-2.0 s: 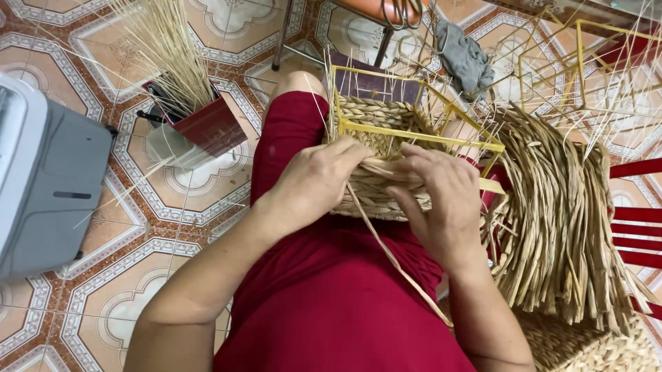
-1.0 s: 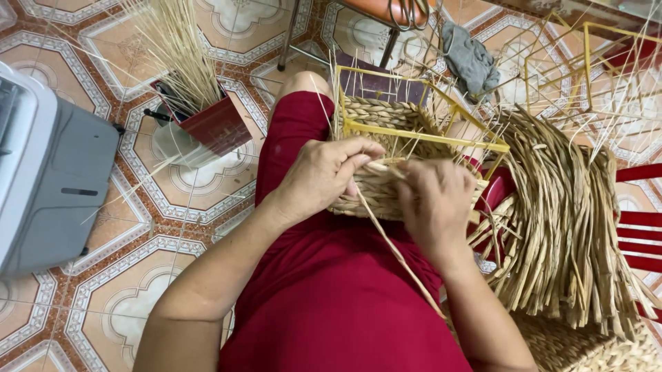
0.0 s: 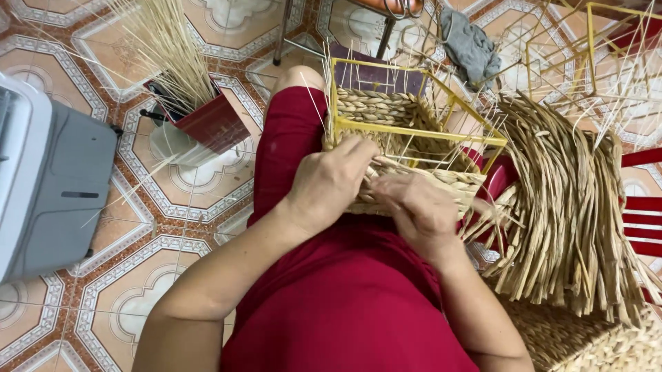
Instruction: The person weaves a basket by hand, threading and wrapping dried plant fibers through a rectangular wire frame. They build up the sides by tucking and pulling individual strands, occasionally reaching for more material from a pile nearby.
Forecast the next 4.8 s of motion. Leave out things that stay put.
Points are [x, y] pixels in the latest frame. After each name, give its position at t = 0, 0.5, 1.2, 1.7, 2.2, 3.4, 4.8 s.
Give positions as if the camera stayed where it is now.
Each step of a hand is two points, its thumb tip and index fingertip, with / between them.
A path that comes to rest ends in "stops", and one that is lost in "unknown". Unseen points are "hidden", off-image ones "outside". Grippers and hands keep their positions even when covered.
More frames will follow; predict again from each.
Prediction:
thin dried fiber strand: [460, 194] [415, 201] [447, 184] [457, 168] [411, 228] [439, 194] [436, 212]
left hand: [370, 156]/[368, 158] [382, 170]/[391, 163] [380, 160]/[374, 153] [383, 171]/[378, 166] [387, 166]/[385, 172] [407, 198]/[409, 179] [400, 192]/[390, 189]
right hand: [379, 195]/[381, 191] [412, 192]/[420, 180] [413, 212]/[423, 209] [421, 170]/[422, 149] [411, 183]/[416, 169] [437, 199]/[436, 192] [415, 172]/[390, 169]

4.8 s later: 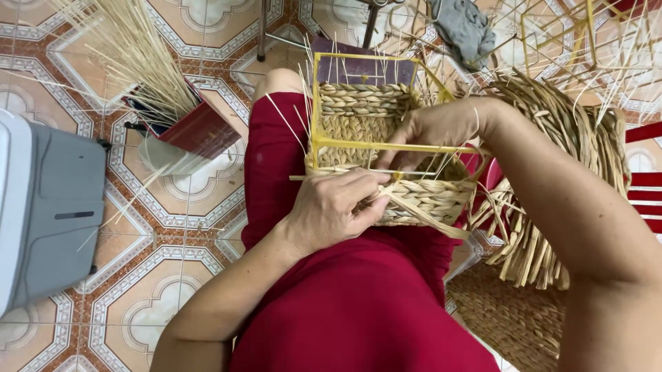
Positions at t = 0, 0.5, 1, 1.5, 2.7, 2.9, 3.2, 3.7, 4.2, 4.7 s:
thin dried fiber strand: [424, 215] [424, 194] [435, 200] [449, 208] [444, 216] [440, 214] [434, 208] [422, 197] [428, 193] [431, 191]
left hand: [385, 197]/[375, 194] [378, 184]/[367, 158] [401, 188]/[406, 171] [422, 177]/[448, 165] [414, 172]/[433, 167] [422, 175]/[436, 173] [420, 180]/[436, 173] [394, 182]/[393, 175] [406, 227]/[413, 216] [351, 177]/[369, 163]
right hand: [402, 170]/[377, 169] [415, 160]/[402, 154] [418, 158]/[404, 152] [438, 171]/[430, 173] [494, 170]/[489, 165] [472, 183]/[463, 166] [452, 186]/[455, 178] [452, 185]/[454, 174] [435, 202]/[428, 197] [466, 195]/[460, 192]

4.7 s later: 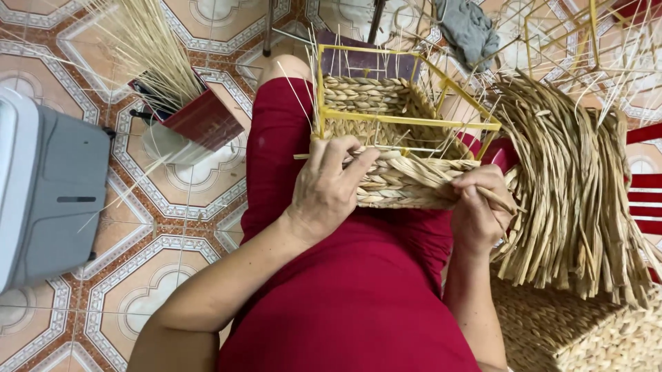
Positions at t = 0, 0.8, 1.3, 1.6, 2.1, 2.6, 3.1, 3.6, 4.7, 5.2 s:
woven basket with yellow wire frame: [395, 130] [395, 129] [390, 128] [392, 129] [392, 131] [393, 127] [393, 126] [393, 129] [394, 130] [410, 121]
thin dried fiber strand: [434, 178] [437, 178] [431, 192] [482, 176] [472, 170] [438, 197] [440, 203] [455, 173] [458, 184] hidden
left hand: [355, 161]/[373, 147] [359, 160]/[387, 152] [387, 177]/[416, 152] [420, 161]/[411, 156] [405, 159]/[418, 149] [417, 144]/[420, 144] [424, 151]/[427, 149] [421, 168]/[420, 156] [451, 163]/[454, 158] [398, 148]/[406, 138]
right hand: [470, 182]/[464, 179] [463, 190]/[459, 184] [443, 213]/[452, 206] [485, 199]/[497, 194] [440, 160]/[440, 137] [451, 181]/[456, 160] [479, 176]/[480, 177] [453, 211]/[443, 208] [476, 164]/[493, 152] [518, 187]/[515, 181]

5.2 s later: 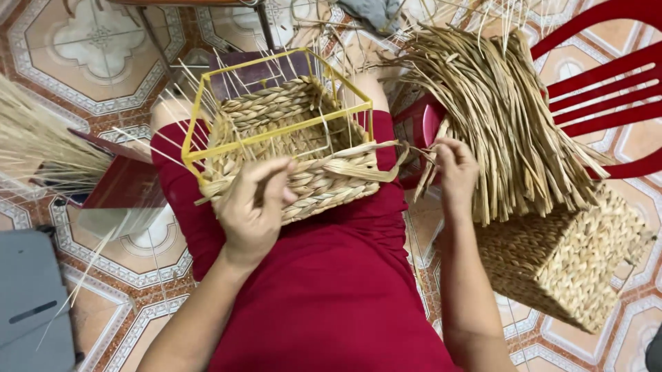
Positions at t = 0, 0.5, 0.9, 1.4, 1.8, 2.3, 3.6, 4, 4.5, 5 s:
long dried fiber strand: hidden [486, 155] [475, 148] [409, 159] [528, 99] [556, 36] hidden [491, 107] [485, 168] [463, 174]
left hand: [282, 173]/[284, 162] [277, 184]/[282, 177] [363, 218]/[363, 194] [362, 217]/[354, 210] [349, 210]/[351, 197] [335, 209]/[343, 197] [333, 215]/[339, 204] [329, 212]/[335, 196] [310, 190]/[311, 173] [337, 166]/[332, 152]
right hand: [441, 146]/[437, 141] [484, 175]/[489, 178] [485, 139]/[483, 142] [411, 175]/[422, 164] [511, 128]/[504, 126] [618, 77]/[611, 71] unknown

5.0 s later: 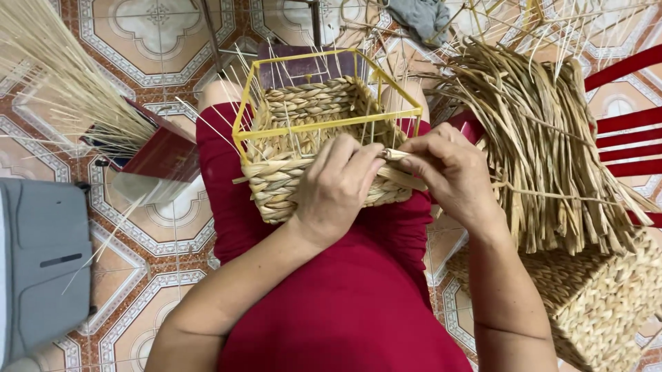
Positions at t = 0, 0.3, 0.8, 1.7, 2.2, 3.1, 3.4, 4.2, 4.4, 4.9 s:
long dried fiber strand: [512, 189] [517, 198] [506, 182] [474, 105] [472, 99] [437, 145] [495, 155] [445, 80] [461, 73] [509, 75]
left hand: [379, 162]/[377, 146] [369, 172]/[373, 164] [373, 161]/[369, 160] [380, 163]/[383, 157] [387, 155]/[385, 154] [388, 161]/[396, 122] [417, 163]/[403, 159] [400, 163]/[398, 155] [401, 162]/[401, 154] [263, 157]/[272, 140]
right hand: [405, 159]/[407, 148] [401, 163]/[398, 145] [388, 162]/[395, 155] [402, 157]/[405, 140] [423, 175]/[421, 173] [415, 199]/[434, 162] [450, 161]/[460, 149] [420, 143]/[419, 117] [424, 142]/[425, 129] [432, 130]/[428, 130]

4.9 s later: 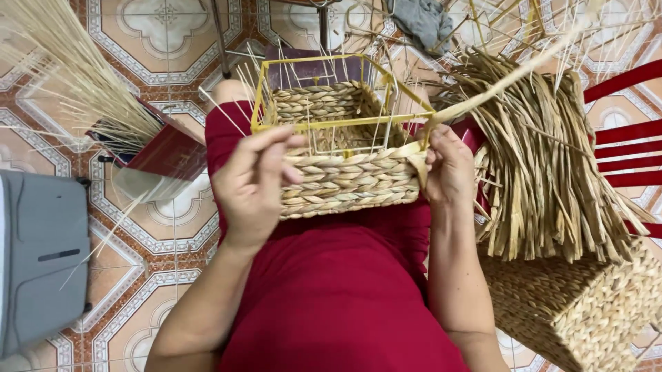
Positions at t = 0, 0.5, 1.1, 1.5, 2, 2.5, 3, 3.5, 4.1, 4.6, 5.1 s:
woven basket with yellow wire frame: [341, 141] [338, 141] [329, 142] [332, 139] [332, 139] [332, 139] [332, 139] [332, 137] [331, 137] [372, 133] [345, 138]
long dried fiber strand: [507, 82] [455, 147] [449, 124] [463, 105] [490, 119] [501, 150] [528, 157] [544, 154] [535, 163] [436, 44] [381, 115]
left hand: [277, 147]/[286, 131] [214, 170]/[218, 154] [210, 169]/[215, 156] [211, 168]/[215, 155] [216, 167]/[221, 155] [221, 165]/[226, 152] [372, 175]/[388, 164] [406, 153]/[412, 143] [426, 125]/[425, 115] [286, 119]/[277, 110] [248, 156]/[245, 137]
right hand: [434, 132]/[430, 132] [440, 127]/[433, 122] [453, 128]/[447, 131] [484, 119]/[473, 120] [506, 125]/[497, 118] [534, 143]/[532, 137] [597, 175]/[577, 172] [467, 166]/[465, 164] [435, 131]/[436, 124] [474, 149]/[474, 123] [420, 170]/[436, 141]

